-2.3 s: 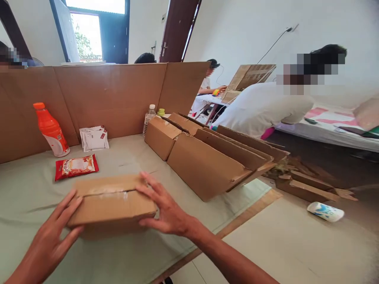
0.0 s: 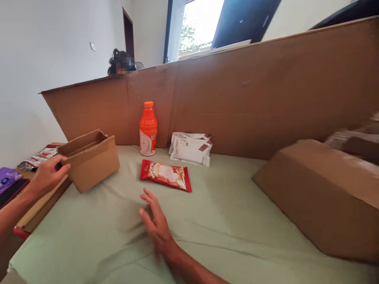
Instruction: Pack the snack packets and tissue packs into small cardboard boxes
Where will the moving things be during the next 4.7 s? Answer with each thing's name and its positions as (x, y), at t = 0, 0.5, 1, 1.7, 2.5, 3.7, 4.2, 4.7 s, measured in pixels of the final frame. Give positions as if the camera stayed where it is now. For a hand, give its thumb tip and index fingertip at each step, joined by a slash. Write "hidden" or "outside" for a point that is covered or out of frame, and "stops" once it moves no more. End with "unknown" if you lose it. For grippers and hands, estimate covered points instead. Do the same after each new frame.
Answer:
small cardboard box: (92, 161) (109, 193) (126, 224) (139, 232) outside hidden (145, 263) outside
red snack packet: (166, 175) (166, 175) (163, 173) (244, 163) (136, 246) (140, 242) stops
white tissue pack: (191, 151) (191, 151) (191, 151) (191, 151) (191, 151) (189, 152) (247, 227) hidden
white tissue pack: (192, 138) (192, 138) (192, 138) (192, 138) (192, 138) (192, 138) (241, 250) (231, 239)
left hand: (71, 164)/(68, 167) (69, 268)/(60, 244) (106, 255)/(102, 251) (99, 257)/(90, 222) (87, 270)/(96, 283) unknown

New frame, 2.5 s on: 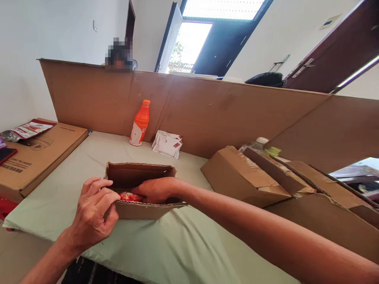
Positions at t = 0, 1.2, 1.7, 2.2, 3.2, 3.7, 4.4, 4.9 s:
small cardboard box: (142, 192) hidden (153, 189) (150, 193) (133, 200) (135, 199) (137, 192) (143, 192)
white tissue pack: (167, 145) (168, 144) (196, 185) (302, 169) (134, 189) (125, 191) (135, 189) (135, 189)
white tissue pack: (172, 134) (172, 134) (192, 196) (191, 185) stops
right hand: (143, 202)/(139, 205) (170, 148)/(171, 148) (203, 196)/(210, 207) (275, 189)/(265, 207) (154, 187)/(151, 185) (132, 193)/(125, 190) (169, 164)/(160, 163) (188, 185)/(191, 183)

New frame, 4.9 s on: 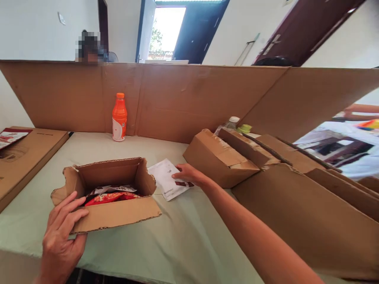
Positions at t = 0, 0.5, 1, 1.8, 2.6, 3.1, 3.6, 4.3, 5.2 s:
small cardboard box: (108, 196) (109, 199) (107, 200) (107, 195) (111, 195) (110, 194) (112, 194) (166, 210) (270, 212)
white tissue pack: (169, 178) (142, 183) (106, 189) (103, 191) (111, 190) hidden hidden hidden hidden
left hand: (75, 222)/(90, 215) (76, 226)/(88, 219) (75, 225)/(86, 219) (77, 221)/(89, 213) (86, 216)/(77, 191) (81, 199)/(70, 180) (82, 207)/(87, 190) (128, 212)/(138, 197) (215, 215)/(233, 195)

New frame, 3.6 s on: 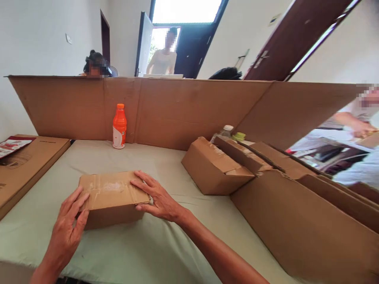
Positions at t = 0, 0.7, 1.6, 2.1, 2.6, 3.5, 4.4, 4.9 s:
small cardboard box: (113, 199) (165, 215) (268, 218) (257, 218) stops
left hand: (84, 210)/(89, 194) (129, 215)/(138, 201) (215, 221)/(231, 201) outside/(192, 270) outside outside outside outside
right hand: (135, 209)/(129, 182) (198, 247)/(197, 211) (323, 281)/(352, 263) (208, 268)/(199, 252) (191, 263)/(183, 245) (191, 267)/(186, 249) (192, 263)/(187, 248) (195, 255)/(187, 242)

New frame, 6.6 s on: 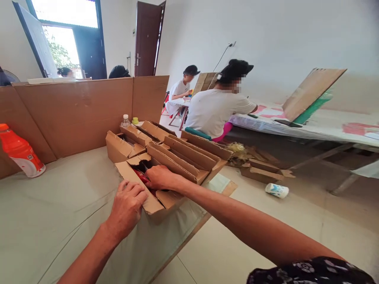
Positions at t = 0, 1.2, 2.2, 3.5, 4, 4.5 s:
small cardboard box: (122, 148) (122, 148) (118, 150) (119, 154) (122, 157) (124, 161)
small cardboard box: (144, 185) (159, 185) stops
red snack packet: (143, 177) outside (12, 187) stops
red snack packet with white tissue packs: hidden hidden (120, 149) (120, 144) (119, 147) (124, 135)
left hand: (138, 196)/(148, 197) (70, 252)/(79, 244) (123, 160)/(121, 157) (124, 163)/(123, 159) unknown
right hand: (147, 181)/(150, 179) (22, 175)/(19, 176) (128, 147)/(126, 146) (121, 147)/(123, 144) (119, 152)/(120, 148) (125, 129)/(127, 131)

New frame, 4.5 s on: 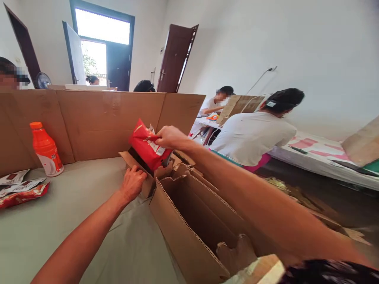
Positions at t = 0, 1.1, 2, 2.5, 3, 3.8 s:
small cardboard box: (145, 175) (142, 160) stops
small cardboard box: hidden (253, 190) (275, 192) (256, 206) (241, 200) (241, 200)
red snack packet with white tissue packs: (148, 147) (64, 187) (64, 187) (64, 187) (64, 187) hidden
red snack packet with white tissue packs: hidden hidden (207, 181) (214, 185) (171, 159) (67, 191)
left hand: (147, 181)/(148, 174) (127, 190)/(134, 183) (196, 182)/(202, 189) (196, 188)/(201, 195) (145, 221)/(150, 213) (117, 202)/(123, 199)
right hand: (157, 142)/(157, 144) (207, 154)/(200, 161) (206, 192)/(202, 180) (221, 185)/(215, 187) (164, 149)/(164, 154) (185, 147)/(178, 147)

